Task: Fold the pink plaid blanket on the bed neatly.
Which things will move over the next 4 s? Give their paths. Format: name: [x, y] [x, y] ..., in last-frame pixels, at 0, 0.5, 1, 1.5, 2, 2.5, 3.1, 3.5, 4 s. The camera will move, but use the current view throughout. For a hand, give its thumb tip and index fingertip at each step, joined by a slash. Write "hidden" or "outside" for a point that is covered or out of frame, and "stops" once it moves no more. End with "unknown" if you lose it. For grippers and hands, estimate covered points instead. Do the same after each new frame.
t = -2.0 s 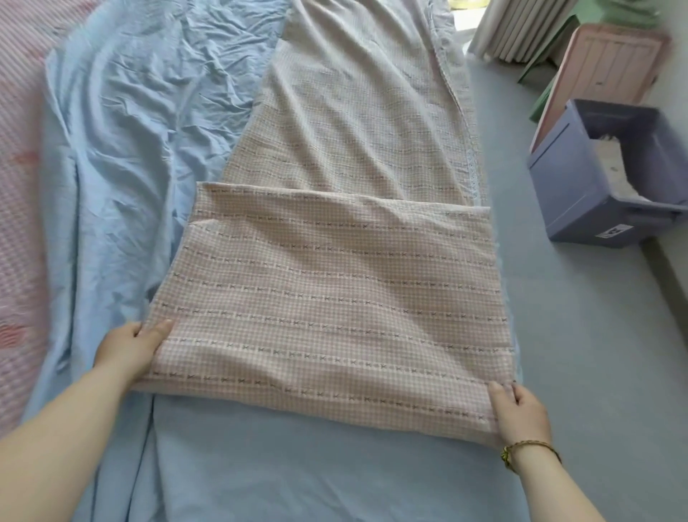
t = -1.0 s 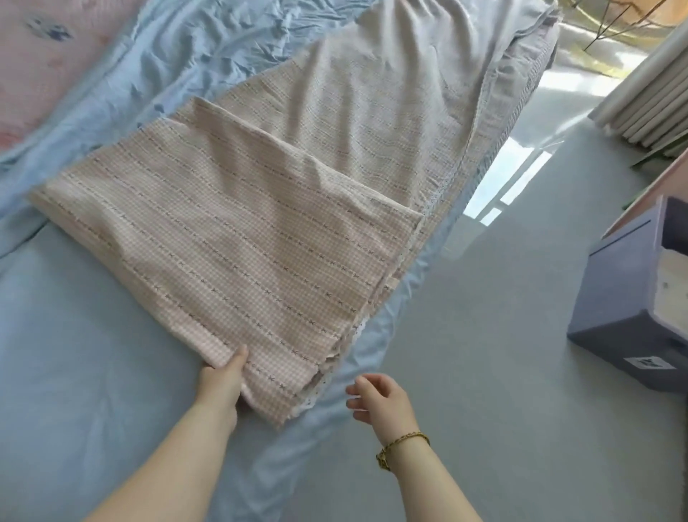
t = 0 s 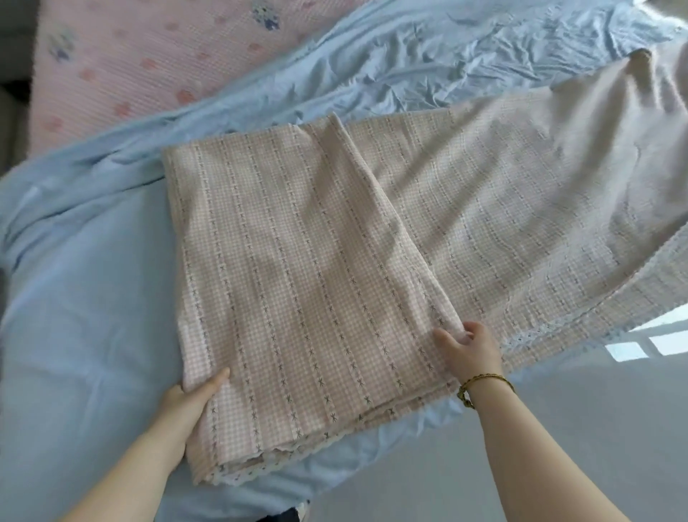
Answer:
pink plaid blanket: [392, 269] [411, 266] [368, 261] [417, 180] [502, 137] [525, 179] [564, 191] [563, 185] [547, 167]
left hand: [231, 372]/[224, 376] [228, 439]/[214, 437] [208, 295]/[204, 293] [335, 195]/[324, 178] [433, 154]/[436, 148] [423, 214]/[400, 218] [449, 231]/[400, 225] [444, 204]/[405, 195] [455, 192]/[420, 187]
right hand: [433, 328]/[446, 325] [443, 367]/[454, 376] [387, 254]/[396, 246] [250, 150]/[268, 137] [499, 79]/[491, 74] [518, 173]/[524, 201] [594, 229]/[610, 239] [533, 154]/[531, 168] [537, 134]/[545, 137]

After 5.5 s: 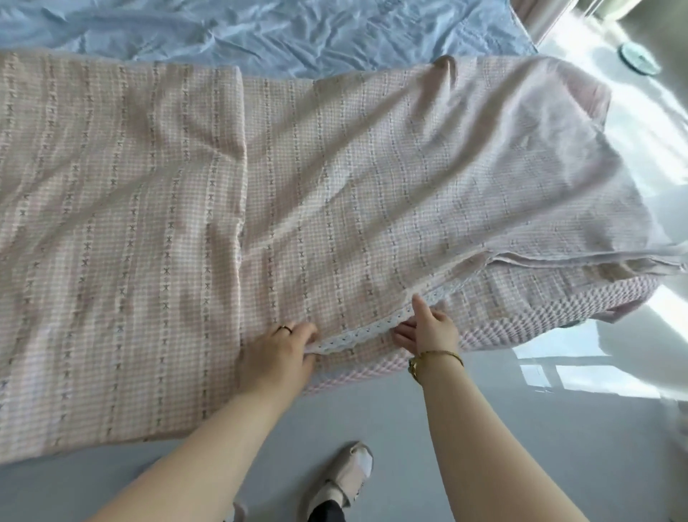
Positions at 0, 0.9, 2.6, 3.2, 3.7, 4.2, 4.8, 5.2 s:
pink plaid blanket: [290, 231] [360, 216] [530, 191] [476, 167] [462, 136] [486, 148] [481, 140] [481, 140]
left hand: [315, 387]/[316, 353] [385, 330]/[382, 324] [586, 222]/[549, 231] [448, 117]/[428, 125] [392, 62]/[377, 78] [496, 109]/[474, 112] [492, 120]/[483, 103] [390, 165]/[381, 155]
right hand: [409, 295]/[410, 309] [536, 287]/[529, 295] unknown

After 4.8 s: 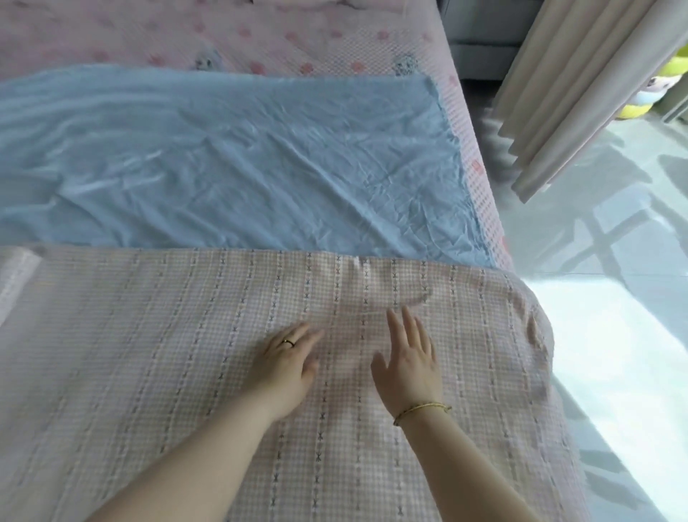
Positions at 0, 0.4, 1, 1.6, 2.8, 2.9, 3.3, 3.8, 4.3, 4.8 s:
pink plaid blanket: [290, 377] [290, 377] outside outside [124, 464] [172, 454] [204, 440] [205, 438] [198, 476] [168, 501]
left hand: [319, 345]/[324, 309] [45, 453]/[81, 410] outside outside outside outside/[52, 479] outside outside outside outside
right hand: [378, 340]/[392, 293] [137, 376]/[157, 319] outside outside outside outside [91, 448]/[97, 381] [223, 420]/[219, 433] outside outside

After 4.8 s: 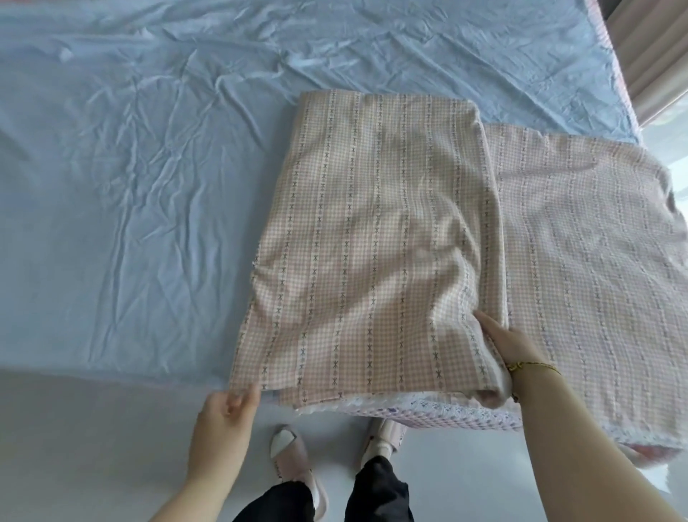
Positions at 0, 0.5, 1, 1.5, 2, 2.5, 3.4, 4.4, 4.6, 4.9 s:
pink plaid blanket: [441, 264] [429, 269] [423, 276] [420, 269] [427, 239] [420, 257] outside [618, 289] [626, 279] [619, 264]
left hand: [265, 367]/[252, 410] [289, 376]/[288, 376] [211, 393]/[204, 396] [286, 240]/[253, 234] [292, 214]/[286, 222] [309, 236]/[299, 230] [661, 201]/outside [535, 244]/[509, 242] [556, 230]/[533, 193] [588, 230]/[545, 203]
right hand: [471, 309]/[478, 327] [489, 314]/[490, 324] [465, 324]/[478, 328] [469, 201]/[485, 217] [475, 183]/[486, 187] [429, 242]/[435, 226] outside outside outside outside

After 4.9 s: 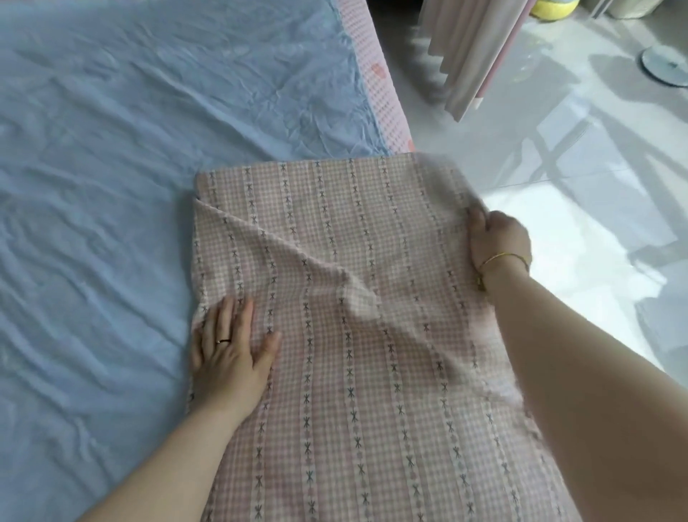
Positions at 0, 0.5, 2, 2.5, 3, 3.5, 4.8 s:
pink plaid blanket: [355, 344] [338, 321] [363, 391] [394, 362] [462, 400] [365, 363] [338, 366]
left hand: [277, 324]/[243, 282] [270, 314]/[246, 303] [389, 398]/[353, 341] [490, 403]/[486, 346] [526, 452]/[493, 365] [504, 411]/[464, 382] [463, 413]/[455, 454]
right hand: [472, 209]/[471, 236] [364, 172]/[370, 152] [530, 478]/[547, 520] [567, 514]/[527, 521] outside outside/[483, 511] [438, 248]/[421, 242]

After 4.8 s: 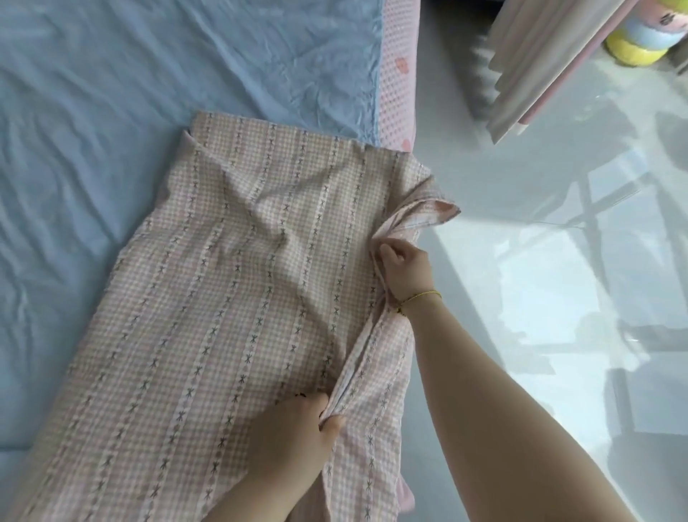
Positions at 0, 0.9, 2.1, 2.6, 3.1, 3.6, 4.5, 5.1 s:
pink plaid blanket: [247, 317] [238, 362] [285, 269] [315, 222] [311, 223] [298, 215] [295, 217] [297, 224]
left hand: [343, 396]/[314, 424] [338, 431]/[369, 427] [337, 342]/[340, 321] [363, 204]/[375, 176] [389, 182]/[394, 158] [353, 171]/[369, 154] [394, 179]/[380, 154] [203, 130]/[179, 145]
right hand: [385, 245]/[376, 236] outside/[361, 496] [426, 233]/[419, 251] unknown

